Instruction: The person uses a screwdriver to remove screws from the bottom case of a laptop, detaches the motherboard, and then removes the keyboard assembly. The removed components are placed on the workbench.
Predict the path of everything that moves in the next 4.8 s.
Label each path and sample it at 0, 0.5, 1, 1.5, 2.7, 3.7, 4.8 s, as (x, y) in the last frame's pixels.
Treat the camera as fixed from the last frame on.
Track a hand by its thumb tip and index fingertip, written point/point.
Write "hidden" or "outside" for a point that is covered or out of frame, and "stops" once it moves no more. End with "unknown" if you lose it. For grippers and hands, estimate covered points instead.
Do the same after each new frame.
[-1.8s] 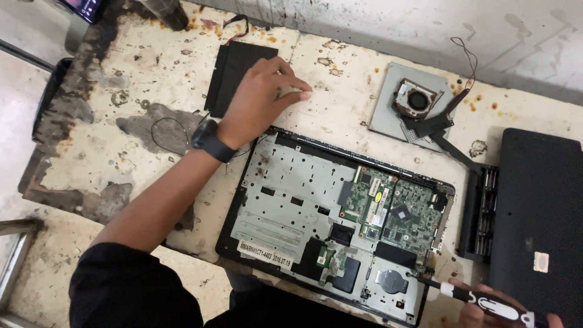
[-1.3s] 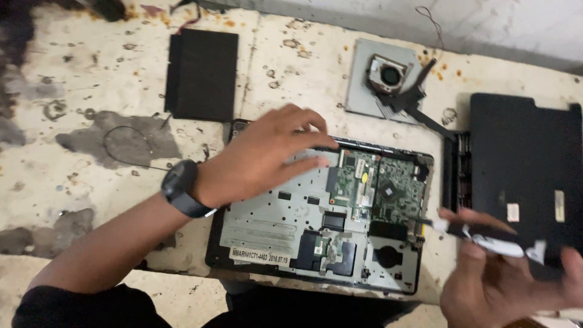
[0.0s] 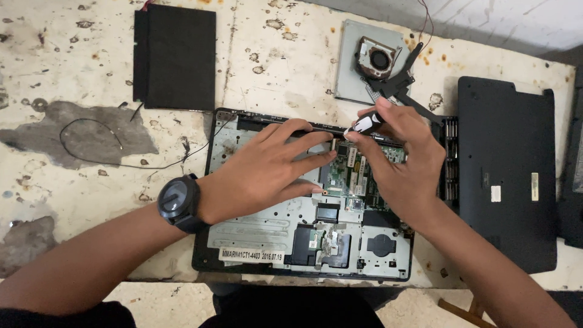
right hand: (354, 136)/(381, 105) (360, 132)/(378, 101) (362, 130)/(382, 100) (364, 133)/(386, 97) (360, 131)/(387, 99) (350, 136)/(378, 107) (367, 132)/(399, 106)

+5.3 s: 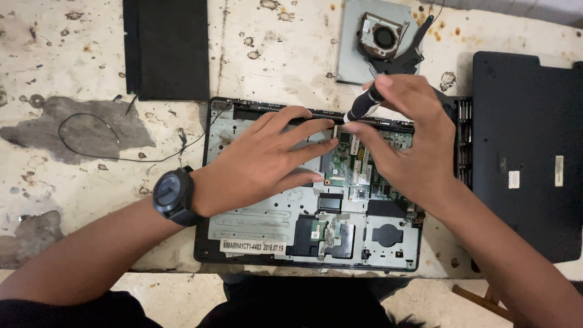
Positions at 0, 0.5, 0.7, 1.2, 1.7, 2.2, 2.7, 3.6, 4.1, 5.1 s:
black and white screwdriver: (364, 104) (368, 104) (369, 104) (380, 102) (382, 101) (376, 103) (374, 99) (390, 129) (489, 249) (406, 200)
left hand: (321, 183)/(333, 143) (320, 183)/(333, 143) (321, 183)/(334, 143) (317, 180)/(332, 143) (322, 175)/(332, 134) (321, 177)/(332, 135) (319, 176)/(330, 135) (323, 169)/(326, 159) (250, 64)/(252, 53) (266, 67)/(270, 61)
right hand: (356, 119)/(386, 82) (360, 117)/(392, 81) (366, 116)/(391, 81) (377, 117)/(421, 89) (380, 119)/(419, 88) (368, 118)/(411, 87) (369, 116)/(410, 87) (375, 142)/(448, 126) (468, 245)/(470, 232) (391, 200)/(450, 204)

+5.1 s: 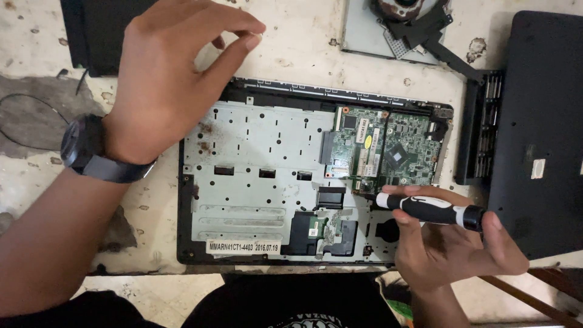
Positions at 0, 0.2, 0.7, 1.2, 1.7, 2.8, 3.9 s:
black and white screwdriver: (426, 209) (426, 205) (399, 222) (393, 223) stops
left hand: (252, 35)/(258, 26) (255, 38)/(260, 32) (277, 79)/(281, 69) (296, 198)/(321, 170) (299, 199)/(321, 168) (294, 192)/(324, 170) (294, 189)/(323, 172)
right hand: (405, 202)/(489, 227) (407, 195)/(483, 219) (385, 215)/(441, 254) (390, 216)/(428, 250) (365, 219)/(434, 247) (385, 219)/(438, 235) (380, 226)/(441, 242)

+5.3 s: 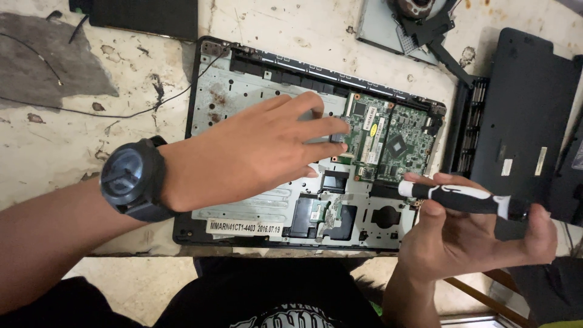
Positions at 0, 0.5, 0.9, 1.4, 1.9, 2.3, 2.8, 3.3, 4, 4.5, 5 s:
black and white screwdriver: (457, 198) (452, 217) (514, 221) outside outside (494, 265) (471, 268) (463, 268) (465, 269) (465, 268) (459, 264)
green laptop motherboard with black underside: (385, 138) (385, 138) (385, 138) (385, 138) (385, 138) (385, 138) (385, 138) (388, 143) (409, 134) (447, 120) (444, 116)
left hand: (308, 169)/(339, 150) (346, 204)/(350, 194) (281, 16)/(282, 8) (277, 26)/(281, 10) (278, 17)/(282, 7) (306, 25)/(299, 18) (362, 178)/(371, 124) (357, 169)/(360, 117) (380, 148)/(364, 104) (397, 106)/(420, 115) (391, 93)/(404, 124)
right hand: (439, 197)/(524, 212) (472, 229)/(493, 216) (500, 218)/outside (561, 167)/outside (569, 189)/outside (480, 267)/(535, 273) (455, 266)/(511, 273) (448, 263)/(507, 268) (448, 265)/(508, 269) (450, 266)/(503, 272) (444, 262)/(497, 270)

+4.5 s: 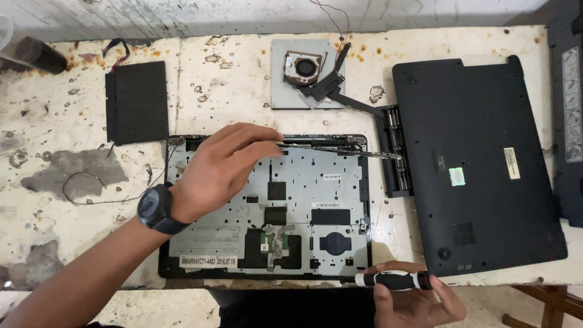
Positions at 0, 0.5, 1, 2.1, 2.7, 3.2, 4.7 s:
black and white screwdriver: (393, 280) (392, 277) (391, 277) (422, 303) (404, 118) (395, 112) (372, 114)
green laptop motherboard with black underside: (328, 149) (328, 146) (325, 98) (328, 87) (325, 87) (318, 85) (318, 85)
left hand: (257, 149)/(275, 151) (261, 141)/(269, 159) (277, 95)/(264, 110) (286, 70)/(291, 78) (288, 93)/(288, 84) (278, 229)/(285, 222) (275, 225)/(282, 216)
right hand: (380, 280)/(429, 280) (378, 278)/(430, 280) (377, 279)/(429, 280) (402, 295)/(478, 300) (397, 126)/(439, 89) (386, 117)/(422, 81) (375, 123)/(391, 88)

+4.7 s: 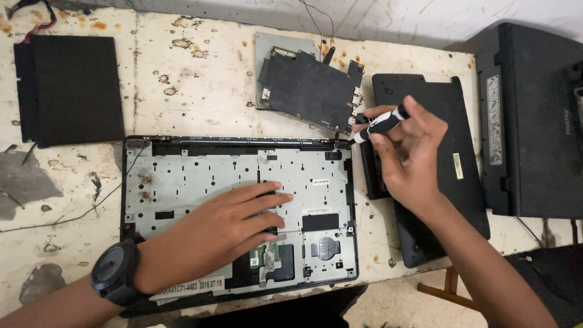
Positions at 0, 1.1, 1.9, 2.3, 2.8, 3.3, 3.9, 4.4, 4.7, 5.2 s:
right hand: (377, 133)/(408, 103) (370, 143)/(407, 116) (361, 143)/(399, 111) (366, 138)/(399, 112) (375, 137)/(404, 108) (377, 139)/(406, 111) (372, 134)/(413, 106) (369, 137)/(416, 109) stops

